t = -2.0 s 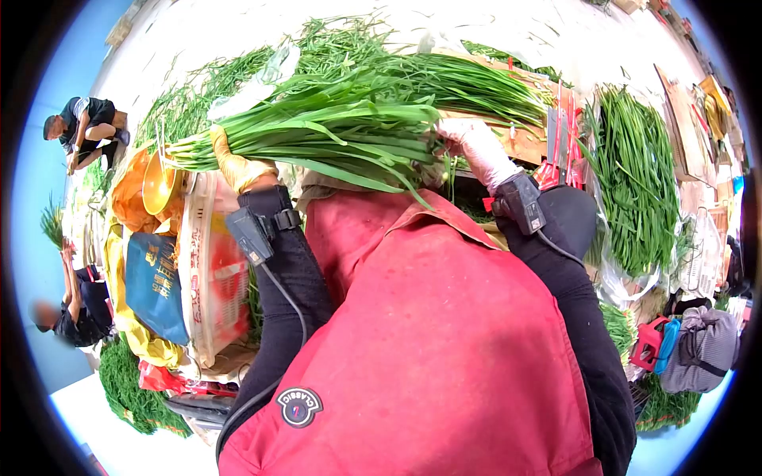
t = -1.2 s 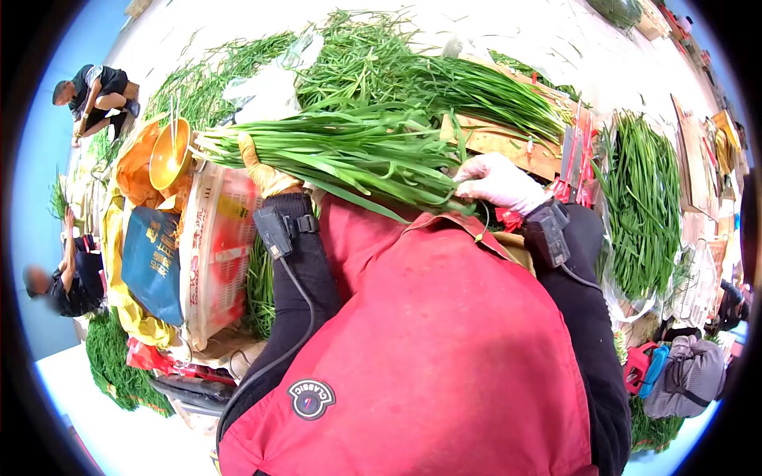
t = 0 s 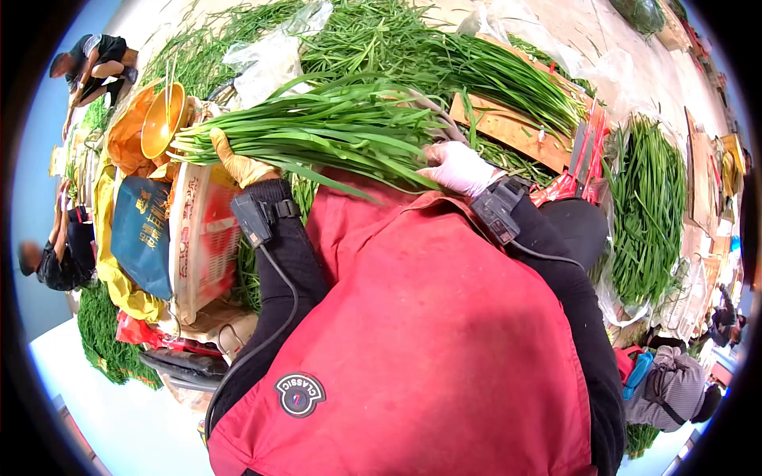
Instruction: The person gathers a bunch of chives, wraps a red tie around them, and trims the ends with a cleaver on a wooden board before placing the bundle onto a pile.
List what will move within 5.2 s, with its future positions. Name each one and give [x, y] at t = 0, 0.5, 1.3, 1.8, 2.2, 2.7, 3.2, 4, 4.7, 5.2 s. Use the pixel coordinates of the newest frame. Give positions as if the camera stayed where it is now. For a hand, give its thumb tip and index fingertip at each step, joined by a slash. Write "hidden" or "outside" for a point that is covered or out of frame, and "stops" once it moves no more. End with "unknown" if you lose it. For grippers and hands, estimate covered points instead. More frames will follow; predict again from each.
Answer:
bunch of green chives: [312, 131] [307, 131] [257, 152] [266, 143] [269, 131] [310, 44] outside [535, 73] [529, 75] [526, 75]
loose chive stalk: hidden [477, 146] outside hidden hidden hidden hidden hidden hidden hidden
left hand: [213, 135]/[232, 113] [209, 142]/[222, 120] [201, 158]/[210, 137] [213, 142]/[218, 121] [209, 128]/[221, 98] [189, 67]/[209, 39] outside [539, 108]/[565, 75] [537, 113]/[561, 78] [536, 113]/[561, 78]
right hand: [420, 174]/[422, 160] [532, 162]/[533, 154] unknown

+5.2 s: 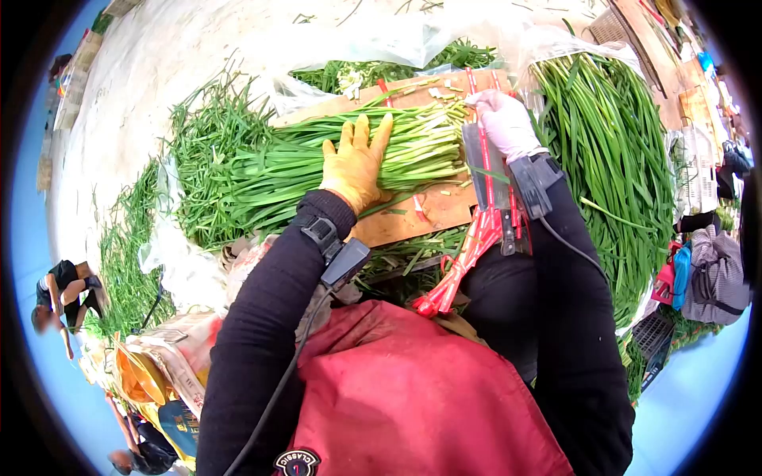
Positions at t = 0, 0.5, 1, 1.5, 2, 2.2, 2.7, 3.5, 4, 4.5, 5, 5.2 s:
bunch of green chives: [339, 161] [339, 163] [340, 165] [343, 164] [352, 165] [358, 160] [358, 161] [354, 172] [339, 173] [329, 163] [318, 161] [317, 168]
red tie strip: [402, 149] [402, 149] [402, 149] [402, 149] [420, 211] [417, 207] [417, 205] [388, 97] [387, 98] [386, 102] [393, 166] [397, 172]
right hand: [475, 108]/[468, 103] [434, 133]/[438, 136] [440, 139]/[441, 136] [467, 218]/[461, 221] [429, 238]/[428, 231] [422, 232]/[423, 227] [416, 226]/[416, 225] [424, 209]/[415, 206] [402, 219]/[400, 214] [384, 158]/[382, 156] [377, 97]/[383, 92] [356, 118]/[361, 116]

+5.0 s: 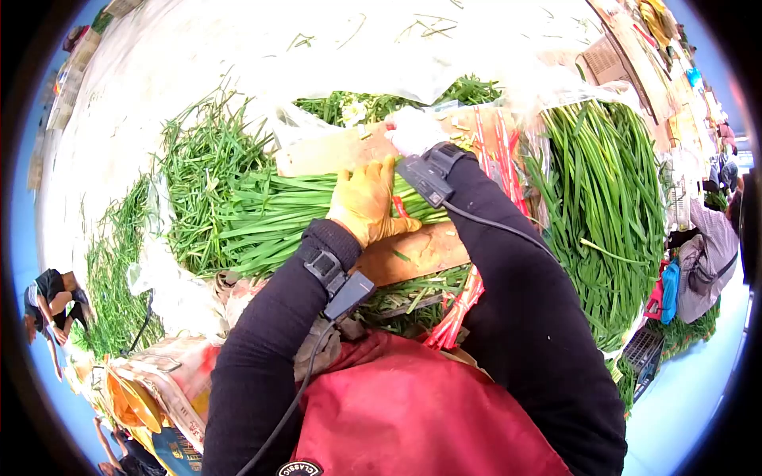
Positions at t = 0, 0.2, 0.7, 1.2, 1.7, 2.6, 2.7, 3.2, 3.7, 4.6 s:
bunch of green chives: [327, 202] [325, 208] [371, 211] [357, 205] [376, 222] [328, 210] [327, 208] [331, 210] [327, 201] [331, 204]
red tie strip: [399, 205] [404, 213] hidden hidden hidden [400, 202] [401, 203] [409, 211] [407, 191] [415, 192]
left hand: [415, 226]/[388, 164] [412, 229]/[386, 174] [416, 219]/[406, 158] [375, 194]/[377, 170] [399, 206]/[398, 174] [414, 219]/[413, 180] [416, 218]/[416, 178] [403, 201]/[408, 196] [405, 182]/[404, 183] [412, 194]/[413, 186]
right hand: [386, 135]/[391, 129] [367, 158]/[371, 155] [400, 195]/[402, 194] [401, 217]/[402, 210] [392, 202]/[394, 200] [406, 213]/[415, 211] [409, 215]/[412, 208] [415, 212]/[414, 203] [412, 210]/[418, 207] [405, 217]/[408, 218]

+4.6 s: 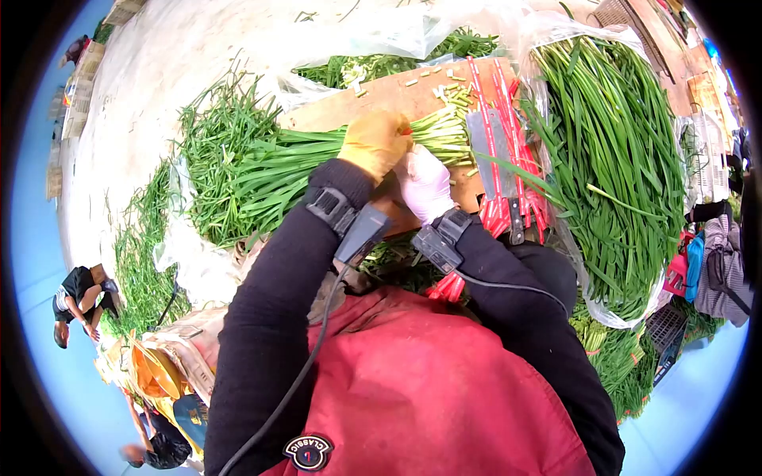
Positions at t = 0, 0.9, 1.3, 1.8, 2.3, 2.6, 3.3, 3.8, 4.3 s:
bunch of green chives: [324, 155] [355, 147] [348, 151] [342, 146] [328, 150] [335, 149] [347, 151] [347, 150] [344, 160]
red tie strip: [408, 140] [407, 137] [403, 138] [404, 145] [404, 151] [412, 139] [409, 165] stops
left hand: [402, 140]/[404, 133] [396, 162]/[398, 152] [403, 159]/[404, 155] [403, 152]/[398, 156] [384, 135]/[379, 135] [400, 133]/[401, 129] [400, 158]/[400, 154] [397, 136]/[403, 115] [404, 184]/[403, 114]
right hand: [397, 164]/[400, 164] [406, 170]/[403, 168] [403, 142]/[403, 126] [397, 127]/[404, 129] [407, 140]/[416, 149] [403, 163]/[405, 164] [411, 145]/[410, 141] [408, 161]/[409, 155] [470, 160]/[469, 156]

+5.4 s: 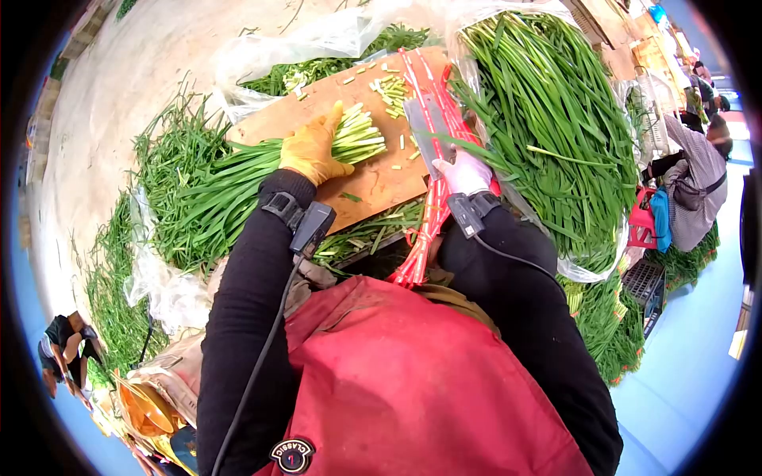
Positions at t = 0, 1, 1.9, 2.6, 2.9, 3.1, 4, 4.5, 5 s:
bunch of green chives: [268, 167] [261, 171] [263, 172] [265, 172] [265, 168] [261, 169] [216, 358] outside [456, 456]
red tie strip: hidden hidden hidden hidden hidden hidden hidden outside [498, 454]
cleaver with black handle: [429, 137] [432, 139] [386, 150] [369, 133] [357, 121] [366, 138] stops
left hand: [348, 169]/[338, 104] [351, 173]/[341, 104] [357, 166]/[344, 130] [355, 159]/[343, 134] [353, 158]/[341, 132] [352, 156]/[336, 128] [265, 348]/[136, 265] unknown
right hand: [438, 163]/[455, 150] [456, 177]/[450, 146] [410, 194]/[413, 179] [391, 171]/[394, 166] [376, 160]/[379, 154] [390, 174]/[392, 171] [293, 368]/[276, 349] [369, 466]/[401, 466] outside/[482, 467]

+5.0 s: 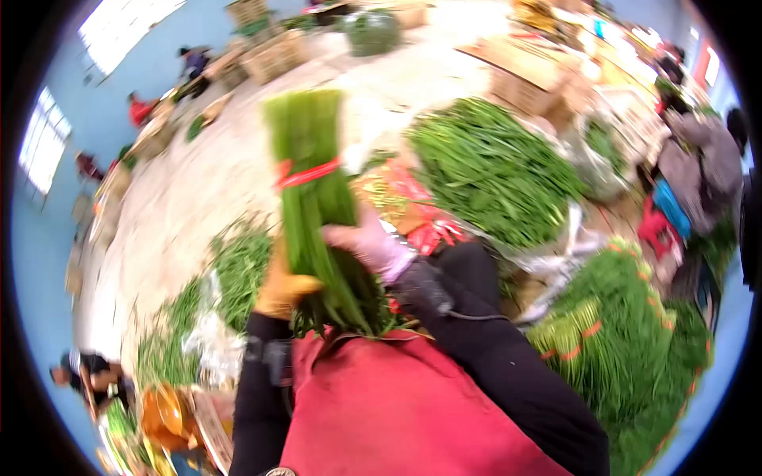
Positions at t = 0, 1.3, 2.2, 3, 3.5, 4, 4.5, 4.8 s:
bunch of green chives: [319, 226] [305, 258] [269, 292] [260, 298] [263, 297] [261, 279] [251, 279] [253, 281]
red tie strip: [307, 175] [280, 197] [195, 249] [199, 263] [204, 259] [213, 251] [225, 257] [241, 269]
left hand: [309, 276]/[288, 215] [300, 288]/[293, 257] [217, 286]/[233, 261] [223, 290]/[235, 271] [228, 288]/[239, 271] [236, 279]/[250, 265] [246, 289]/[241, 262] [257, 298]/[242, 263]
right hand: [319, 238]/[312, 196] [320, 154]/[329, 132] [259, 263]/[248, 240] [276, 299]/[252, 284] [272, 284]/[267, 278] [289, 271]/[290, 267] [280, 266]/[276, 270] [257, 254]/[246, 258]

